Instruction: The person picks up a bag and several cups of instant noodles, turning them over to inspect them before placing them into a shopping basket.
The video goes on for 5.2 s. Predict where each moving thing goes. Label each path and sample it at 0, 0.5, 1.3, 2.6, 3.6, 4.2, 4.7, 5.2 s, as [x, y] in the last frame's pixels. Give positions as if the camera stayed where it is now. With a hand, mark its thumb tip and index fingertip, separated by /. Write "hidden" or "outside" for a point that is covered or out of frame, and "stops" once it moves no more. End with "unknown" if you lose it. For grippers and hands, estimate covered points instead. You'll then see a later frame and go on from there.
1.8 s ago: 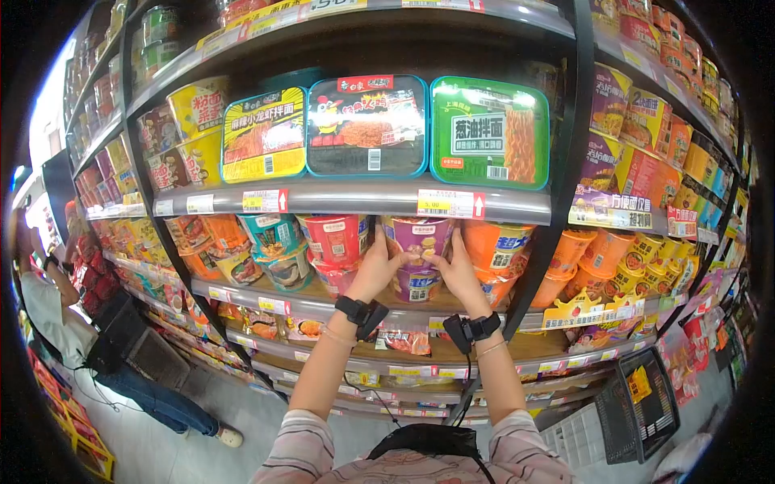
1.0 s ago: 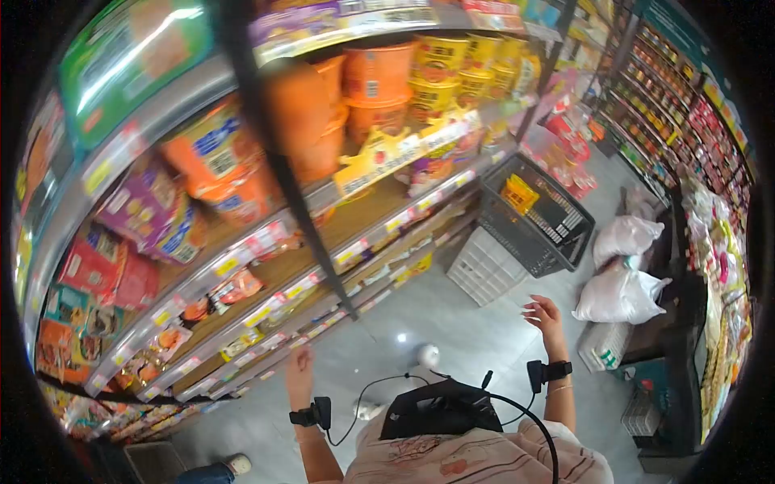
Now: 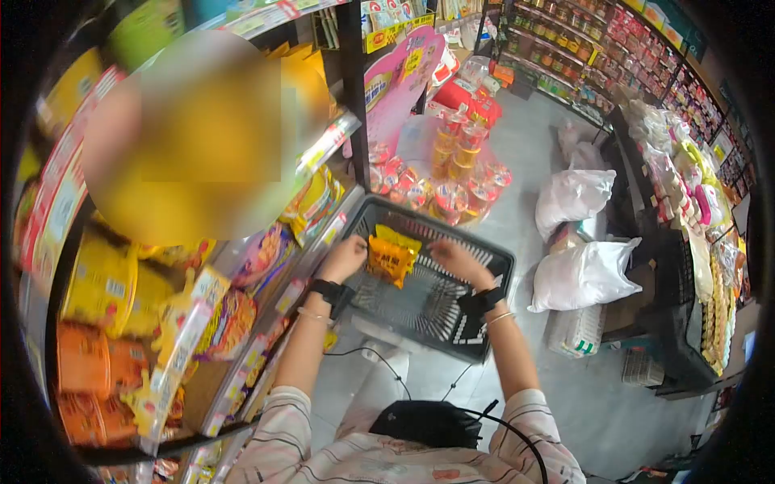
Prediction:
orange instant noodle bag: [390, 260] [389, 256] [405, 268] outside outside outside outside outside
left hand: [363, 251]/[361, 246] [383, 260]/[371, 244] [397, 305]/[351, 264] unknown
right hand: [436, 257]/[432, 248] [401, 278]/[411, 259] [431, 267]/[440, 230] outside outside outside outside outside

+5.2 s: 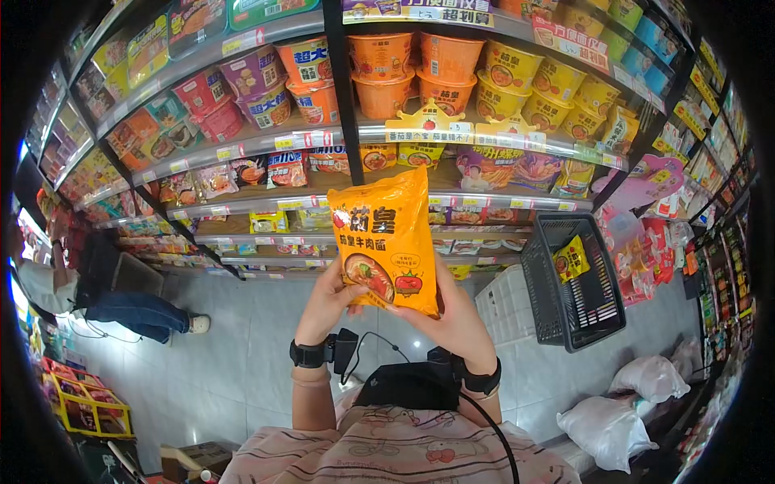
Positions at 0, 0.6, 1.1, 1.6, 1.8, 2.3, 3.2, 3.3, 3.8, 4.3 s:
orange instant noodle bag: [385, 244] [408, 230] [389, 262] [392, 264] [398, 249] [386, 260] [385, 271] stops
left hand: [365, 287]/[360, 257] [372, 298]/[353, 252] [349, 283]/[343, 252] [365, 279]/[358, 244] [384, 287]/[353, 231] [345, 255]/[355, 234] [337, 264]/[353, 246] stops
right hand: [396, 311]/[423, 243] [419, 288]/[435, 244] [418, 302]/[451, 233] [436, 252]/[432, 228] [444, 240]/[436, 234] [429, 245]/[423, 229] [425, 262]/[418, 254] [423, 261]/[416, 255] [415, 260]/[408, 256] [419, 260]/[412, 261]

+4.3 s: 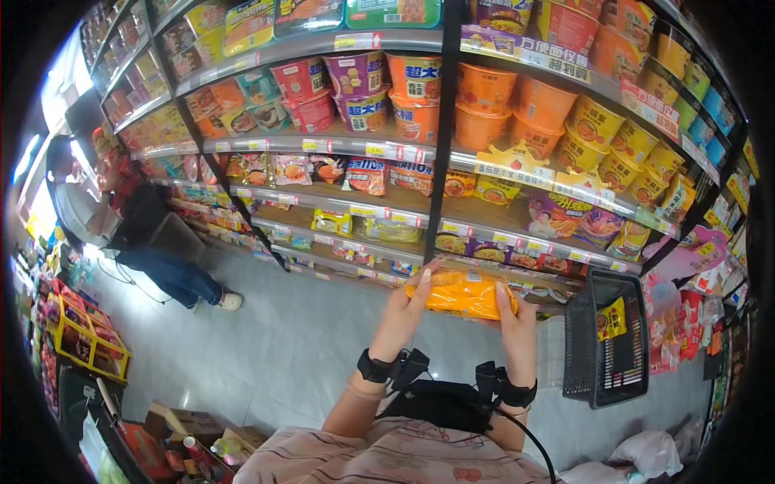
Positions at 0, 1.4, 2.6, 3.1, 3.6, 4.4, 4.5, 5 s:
orange instant noodle bag: [463, 294] [458, 293] [405, 296] [450, 257] [460, 199] [453, 198] stops
right hand: [501, 288]/[490, 289] [496, 286]/[486, 283] [443, 299]/[471, 273] [465, 264]/[472, 255] [477, 205]/[480, 198] [491, 233]/[495, 221] [508, 268]/[511, 254] [628, 336]/[626, 331]

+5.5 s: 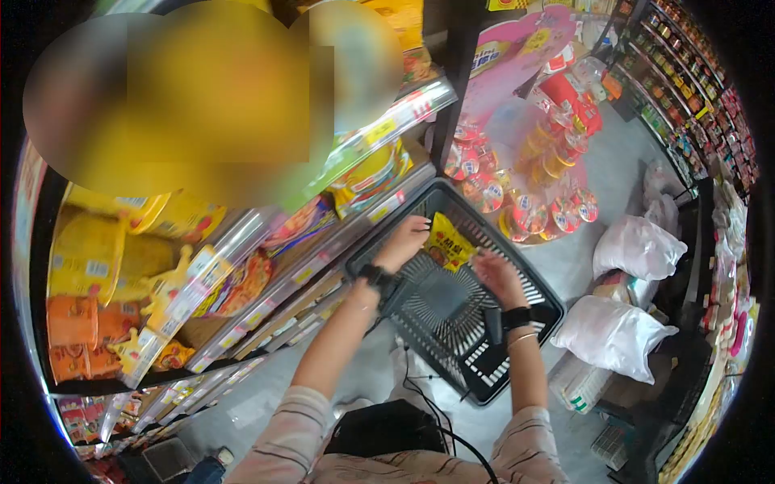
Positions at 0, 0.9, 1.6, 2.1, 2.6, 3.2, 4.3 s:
yellow instant noodle bag: [448, 243] [458, 238] outside outside [235, 483] [237, 479] outside
left hand: [427, 236]/[426, 224] [445, 251]/[428, 220] outside/[261, 481] outside outside/[241, 482] outside/[239, 479] outside
right hand: [489, 258]/[481, 252] [474, 259]/[477, 248] outside/[269, 469] outside/[250, 483] outside/[246, 470] outside/[249, 460] outside/[234, 483]

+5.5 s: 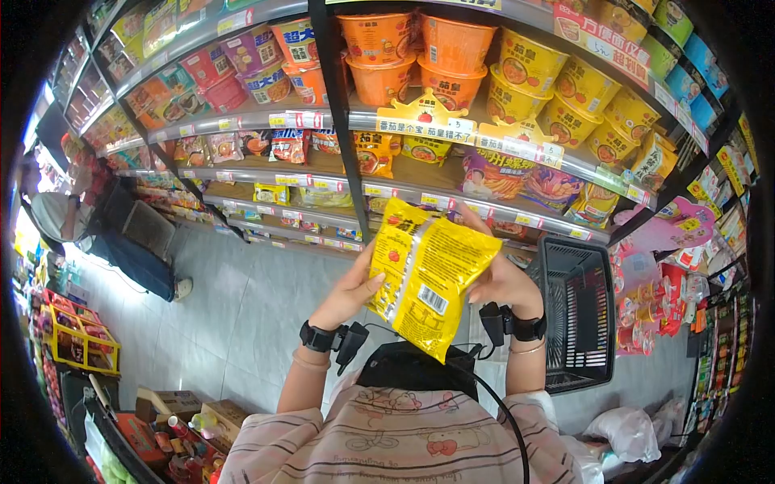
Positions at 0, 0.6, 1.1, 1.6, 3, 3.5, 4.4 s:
yellow instant noodle bag: [426, 277] [438, 234] [429, 242] [435, 258] [417, 279] [397, 232] [423, 180]
left hand: [382, 276]/[378, 238] [358, 252]/[350, 216] [386, 250]/[382, 219] [384, 252]/[393, 235] [409, 312]/[402, 258] [390, 243]/[392, 230] [409, 166]/[408, 162]
right hand: [465, 302]/[462, 210] [463, 234]/[479, 218] [455, 245]/[469, 231] [461, 258]/[466, 236] [421, 266]/[442, 253] [433, 243]/[453, 220] [439, 179]/[441, 173]

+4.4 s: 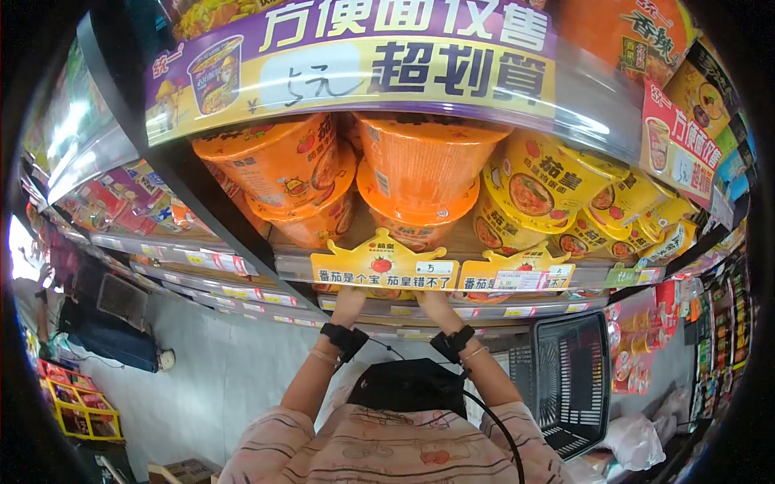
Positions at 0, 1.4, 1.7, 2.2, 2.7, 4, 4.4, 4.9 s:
orange instant noodle cup: [80, 197] [80, 197] [80, 197] [80, 197] [80, 197] [69, 260] [115, 369] outside
left hand: [370, 284]/[368, 274] [198, 426]/[199, 420] [198, 432]/[199, 428] [144, 338]/[144, 329] [68, 215]/[62, 202] [80, 283]/[68, 267] [98, 369]/[118, 328] [254, 468]/[282, 461]
right hand: [410, 289]/[411, 279] [311, 386]/[310, 377] [235, 388]/[233, 379] [122, 299]/[121, 289] [72, 227]/[71, 202] [62, 295]/[63, 256] [100, 407]/[112, 393] outside

